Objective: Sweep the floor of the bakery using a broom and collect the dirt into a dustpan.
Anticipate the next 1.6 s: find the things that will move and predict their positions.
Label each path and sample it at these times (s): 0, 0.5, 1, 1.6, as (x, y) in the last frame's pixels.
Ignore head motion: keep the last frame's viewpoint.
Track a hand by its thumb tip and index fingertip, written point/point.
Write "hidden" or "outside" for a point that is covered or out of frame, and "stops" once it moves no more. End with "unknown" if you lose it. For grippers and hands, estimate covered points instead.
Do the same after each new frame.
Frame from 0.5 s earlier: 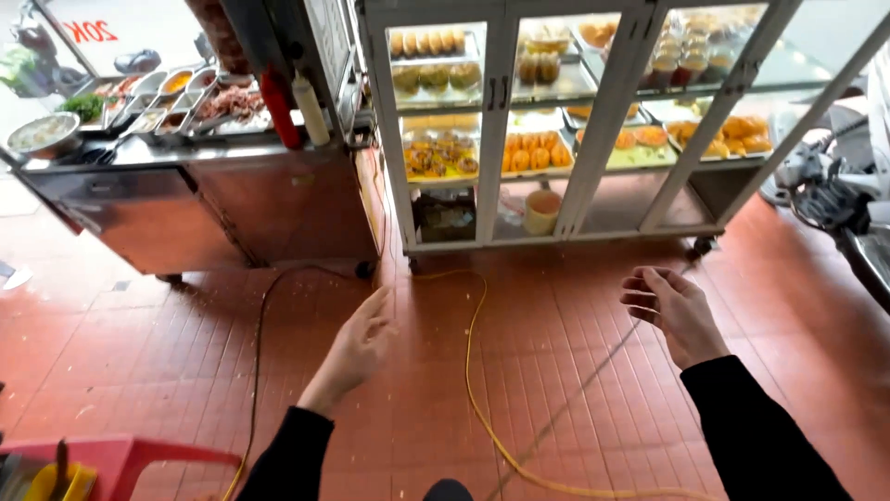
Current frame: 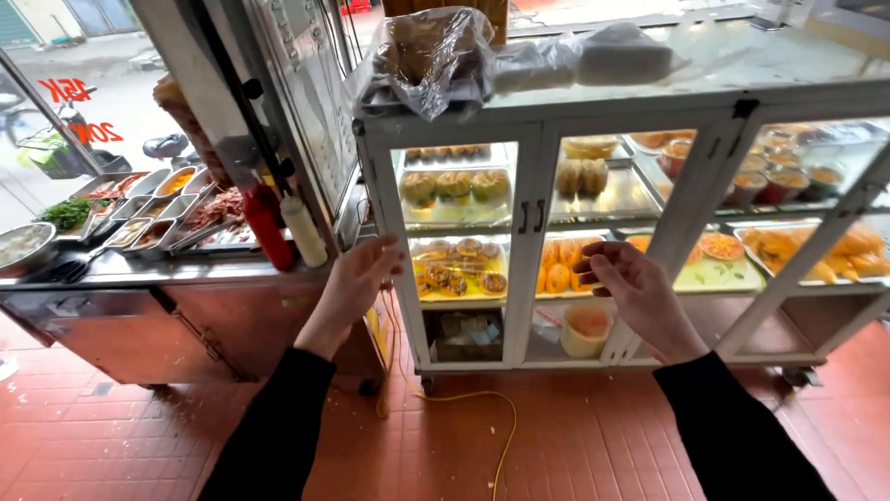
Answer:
metal tray of bread rolls covered in plastic: (428, 70) (428, 70) (420, 77) (449, 45)
left hand: (395, 253)/(393, 235) (356, 85)/(335, 86) (344, 112)/(327, 117) (349, 66)/(353, 73)
right hand: (594, 256)/(587, 249) (512, 90)/(510, 84) (489, 99)/(486, 80) (500, 87)/(504, 57)

